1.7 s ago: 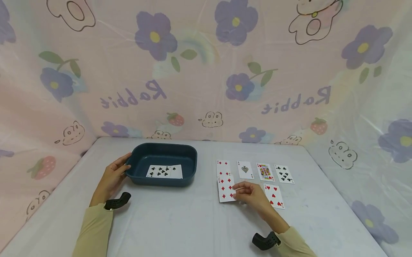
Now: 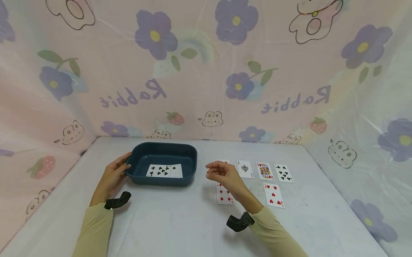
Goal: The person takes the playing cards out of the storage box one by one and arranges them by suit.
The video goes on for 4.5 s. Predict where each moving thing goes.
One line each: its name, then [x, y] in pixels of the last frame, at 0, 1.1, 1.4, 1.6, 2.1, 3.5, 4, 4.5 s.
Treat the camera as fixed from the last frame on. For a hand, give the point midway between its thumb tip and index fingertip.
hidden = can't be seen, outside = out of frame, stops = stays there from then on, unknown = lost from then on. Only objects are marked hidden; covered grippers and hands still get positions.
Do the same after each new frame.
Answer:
seven of clubs playing card: [158, 171] [158, 171] [158, 171] [158, 171] [158, 171] [157, 168] [156, 164] [158, 155]
right hand: [208, 173] [161, 164] [160, 167] [163, 167] [168, 168] [168, 164] [167, 160] [169, 158]

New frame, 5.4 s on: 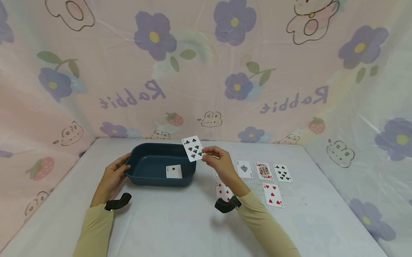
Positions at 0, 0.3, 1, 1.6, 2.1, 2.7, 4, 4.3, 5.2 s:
seven of clubs playing card: [193, 148] [213, 153] [279, 165] [298, 183] [294, 195] [293, 195] hidden [293, 195] [293, 195]
right hand: [205, 155] [226, 159] [292, 172] [309, 193] [310, 203] [310, 205] [252, 159] [223, 154] [169, 164]

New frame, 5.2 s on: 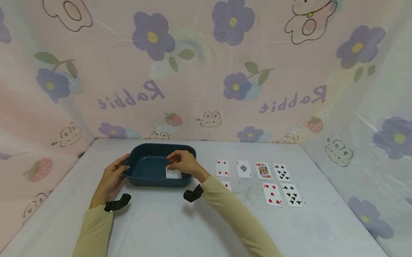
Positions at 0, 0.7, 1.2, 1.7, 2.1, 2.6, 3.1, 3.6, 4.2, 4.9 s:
two of spades playing card: [173, 173] [173, 173] [169, 173] [166, 172] [165, 172] [164, 165] [170, 159] [192, 157] [225, 165] [245, 178]
right hand: [169, 164] [174, 169] [170, 171] [169, 171] [167, 168] [168, 157] [176, 151] [199, 149] [233, 159] [253, 174]

